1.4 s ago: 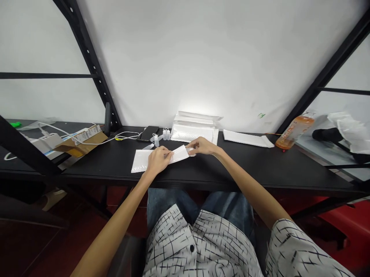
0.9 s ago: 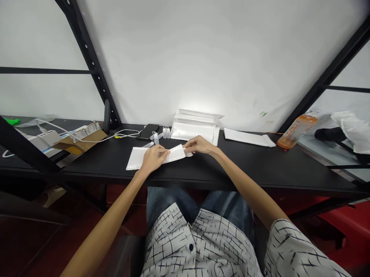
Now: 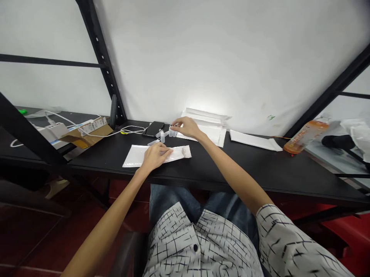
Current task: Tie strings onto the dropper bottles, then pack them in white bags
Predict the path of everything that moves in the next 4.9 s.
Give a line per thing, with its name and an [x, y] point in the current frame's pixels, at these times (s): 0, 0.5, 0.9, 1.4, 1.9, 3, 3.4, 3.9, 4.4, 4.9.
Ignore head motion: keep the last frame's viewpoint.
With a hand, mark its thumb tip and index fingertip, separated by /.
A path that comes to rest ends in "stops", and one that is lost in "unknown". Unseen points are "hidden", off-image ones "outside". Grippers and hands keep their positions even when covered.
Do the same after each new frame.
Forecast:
white bag: [157, 155] [157, 155] [161, 155] [187, 152] [202, 145] [214, 102] [202, 110] [206, 113] stops
white bag: [255, 141] [255, 141] [255, 141] [255, 141] [255, 141] [255, 141] [255, 140] [255, 141] [256, 141] [260, 130]
small clear dropper bottle: [172, 130] [181, 131] [191, 147] hidden hidden hidden hidden hidden hidden hidden
left hand: [172, 150]/[171, 151] [171, 149]/[172, 151] [175, 148]/[174, 151] [200, 145]/[199, 149] [214, 136]/[211, 144] [211, 101]/[214, 98] [202, 112]/[202, 109] [215, 117]/[214, 106] [207, 126]/[206, 115] [211, 116]/[207, 111]
right hand: [172, 127]/[173, 127] [183, 125]/[184, 128] [196, 145]/[195, 146] [214, 152]/[211, 151] [236, 136]/[235, 141] [256, 140]/[255, 135] [258, 146]/[252, 146] [258, 144]/[255, 146] [260, 143]/[257, 144] [270, 138]/[264, 136]

